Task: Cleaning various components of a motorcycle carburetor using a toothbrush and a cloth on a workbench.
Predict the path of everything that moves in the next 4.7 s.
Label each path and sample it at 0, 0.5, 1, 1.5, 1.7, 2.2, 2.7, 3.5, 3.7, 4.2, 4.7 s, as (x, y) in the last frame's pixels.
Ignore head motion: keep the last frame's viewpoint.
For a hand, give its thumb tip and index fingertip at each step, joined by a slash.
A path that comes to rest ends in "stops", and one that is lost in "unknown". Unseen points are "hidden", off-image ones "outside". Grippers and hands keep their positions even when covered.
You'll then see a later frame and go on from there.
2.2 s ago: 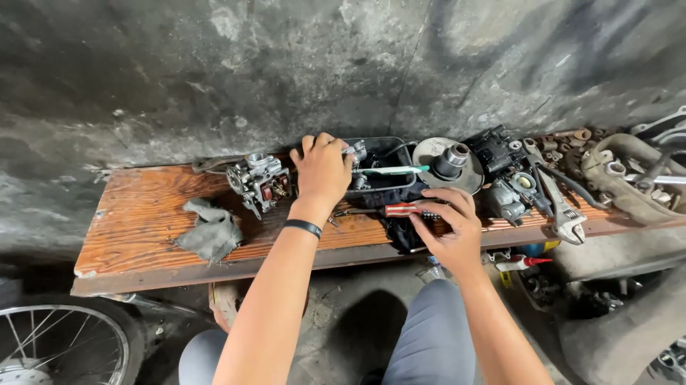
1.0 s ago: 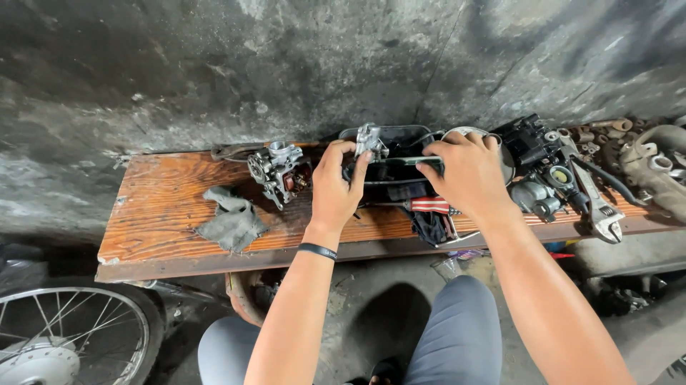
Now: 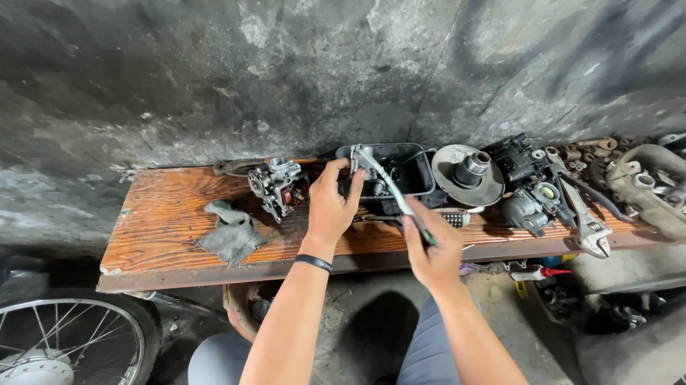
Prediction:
green and white toothbrush: (398, 197) (397, 194) (405, 191) (419, 179) (398, 190) (389, 189) (391, 190) (401, 185) (425, 173) (409, 177) (405, 155)
left hand: (362, 169)/(354, 166) (354, 166)/(349, 160) (353, 165)/(346, 153) (358, 168)/(348, 157) (357, 168)/(351, 157) (364, 170)/(358, 160) (364, 168)/(360, 157) (363, 170)/(355, 153) (364, 170)/(355, 151) (365, 167)/(358, 161) (359, 167)/(356, 155)
right hand: (408, 219)/(406, 199) (403, 215)/(403, 200) (409, 200)/(410, 193) (436, 204)/(431, 187) (416, 214)/(413, 199) (400, 208)/(398, 197) (400, 208)/(398, 201) (407, 202)/(406, 193) (427, 191)/(434, 180) (405, 181)/(407, 172) (426, 171)/(418, 165)

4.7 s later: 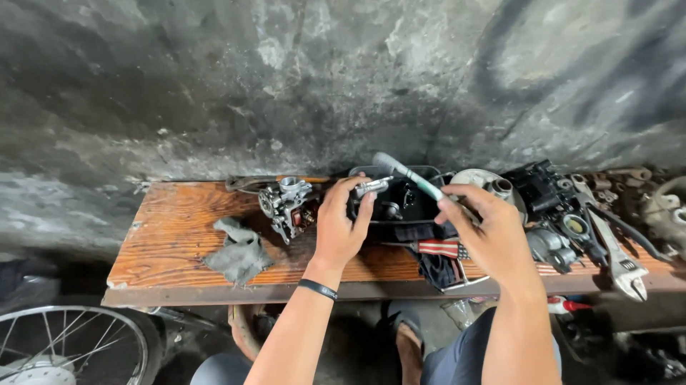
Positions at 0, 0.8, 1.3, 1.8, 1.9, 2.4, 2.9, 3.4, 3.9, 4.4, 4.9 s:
green and white toothbrush: (421, 183) (417, 208) (419, 202) (431, 198) (436, 196) (428, 188) (402, 217) (406, 212) (430, 195) (406, 206) (425, 202)
left hand: (372, 194)/(369, 181) (369, 200)/(359, 182) (377, 201)/(360, 174) (385, 205)/(358, 177) (382, 202)/(356, 174) (388, 206)/(365, 181) (384, 207)/(367, 186) (384, 207)/(363, 185) (385, 205)/(366, 181) (385, 209)/(360, 186) (382, 204)/(360, 181)
right hand: (444, 202)/(435, 194) (427, 221)/(426, 214) (429, 218)/(431, 210) (439, 213)/(443, 205) (444, 213)/(450, 204) (443, 208)/(440, 197) (413, 233)/(409, 224) (421, 227)/(419, 218) (438, 208)/(437, 199) (417, 214)/(414, 205) (447, 217)/(434, 204)

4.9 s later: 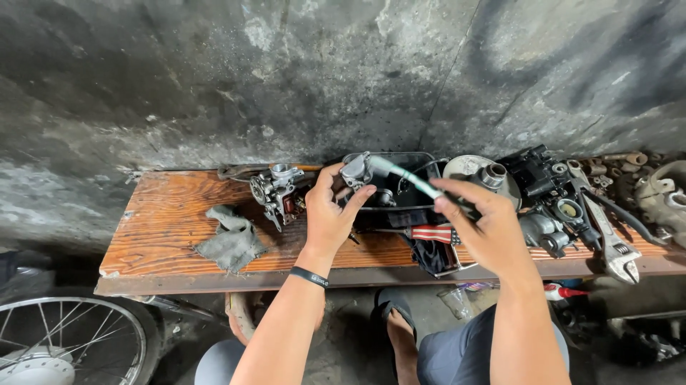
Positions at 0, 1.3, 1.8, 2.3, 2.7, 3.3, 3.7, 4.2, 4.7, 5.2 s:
silver carburetor float bowl: (357, 171) (364, 173) (362, 172) (360, 168) (361, 169) (365, 173) (367, 170) (374, 150) (373, 154) (366, 157)
green and white toothbrush: (420, 185) (418, 185) (427, 182) (408, 178) (429, 172) (411, 176) (404, 185) (426, 156) (415, 163) (418, 165)
left hand: (377, 188)/(355, 165) (371, 183)/(354, 161) (365, 185)/(351, 160) (366, 182)/(357, 152) (369, 184)/(352, 155) (376, 186)/(358, 166) (373, 182)/(359, 160) (381, 156)/(369, 138) (384, 161)/(382, 157) (378, 161)/(375, 167)
right hand: (441, 200)/(429, 186) (430, 202)/(424, 187) (435, 199)/(432, 187) (429, 190)/(422, 179) (437, 184)/(436, 175) (420, 185)/(422, 180) (409, 190)/(410, 186) (438, 170)/(434, 156) (428, 177)/(422, 165) (426, 178)/(424, 168)

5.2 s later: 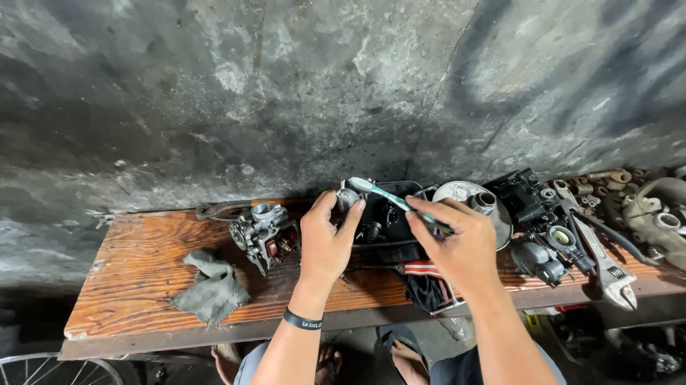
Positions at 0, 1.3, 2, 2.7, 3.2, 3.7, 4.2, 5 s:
green and white toothbrush: (400, 203) (390, 215) (393, 209) (390, 207) (382, 225) (408, 192) (398, 202) (408, 200)
left hand: (359, 200)/(357, 206) (357, 206)/(355, 205) (366, 207)/(357, 201) (351, 201)/(346, 201) (323, 190)/(341, 202) (325, 189)/(343, 198) (330, 191)/(348, 198) (324, 192)/(345, 195)
right hand: (409, 216)/(406, 206) (406, 224)/(397, 215) (405, 216)/(399, 208) (403, 219)/(394, 211) (394, 233)/(393, 226) (420, 208)/(416, 196) (410, 215)/(407, 206) (418, 206)/(416, 197)

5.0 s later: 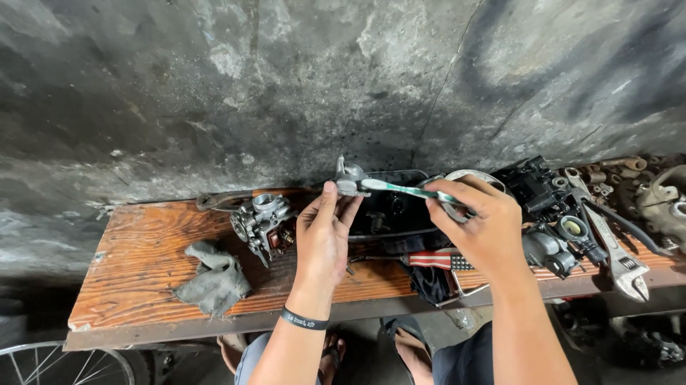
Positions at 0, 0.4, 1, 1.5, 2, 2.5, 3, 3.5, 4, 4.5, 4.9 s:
silver carburetor float bowl: (350, 179) (355, 178) (354, 178) (351, 175) (347, 182) (352, 182) (350, 178) (351, 179) (350, 180) (363, 185) (364, 185)
green and white toothbrush: (417, 192) (418, 197) (397, 202) (397, 189) (396, 211) (403, 202) (409, 210) (430, 186) (423, 193) (412, 196) (412, 201)
left hand: (329, 183)/(350, 186) (333, 189)/(352, 188) (317, 184)/(357, 186) (343, 184)/(367, 190) (349, 194)/(336, 208) (349, 192)/(341, 201) (343, 191)/(340, 201) (334, 183)/(340, 194) (334, 190)/(341, 185) (361, 200)/(364, 193) (366, 201)/(363, 198)
right hand: (427, 198)/(425, 189) (426, 206)/(427, 196) (408, 210)/(408, 198) (410, 199)/(409, 190) (413, 220)/(406, 210) (416, 213)/(411, 205) (418, 219)/(418, 208) (437, 199)/(435, 189) (431, 205)/(431, 200) (421, 204)/(423, 199) (419, 209)/(423, 202)

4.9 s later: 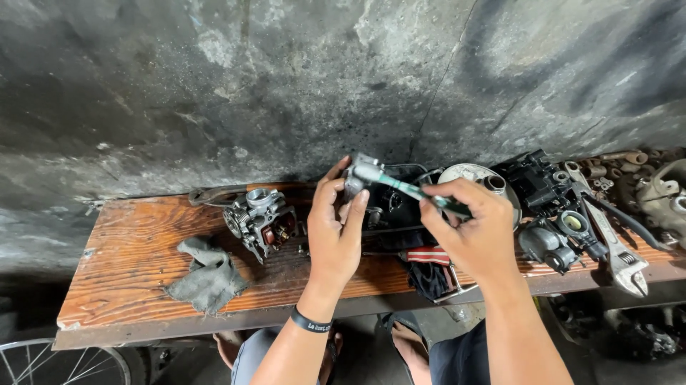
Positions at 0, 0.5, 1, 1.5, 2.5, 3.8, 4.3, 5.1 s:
silver carburetor float bowl: (361, 174) (364, 179) (358, 178) (357, 184) (353, 191) (348, 188) stops
green and white toothbrush: (411, 190) (420, 186) (411, 198) (404, 205) (413, 206) (398, 210) (385, 209) (388, 207)
left hand: (362, 191)/(360, 188) (377, 195)/(365, 198) (374, 198)/(339, 173) (375, 203)/(333, 161) (365, 206)/(340, 160) (357, 207)/(335, 163) (360, 204)/(329, 166) (359, 204)/(326, 156)
right hand: (417, 199)/(422, 191) (427, 195)/(427, 190) (421, 207)/(425, 201) (410, 214)/(412, 207) (423, 213)/(424, 204) (411, 215)/(408, 214) (395, 219)/(398, 224) (403, 218)/(400, 218)

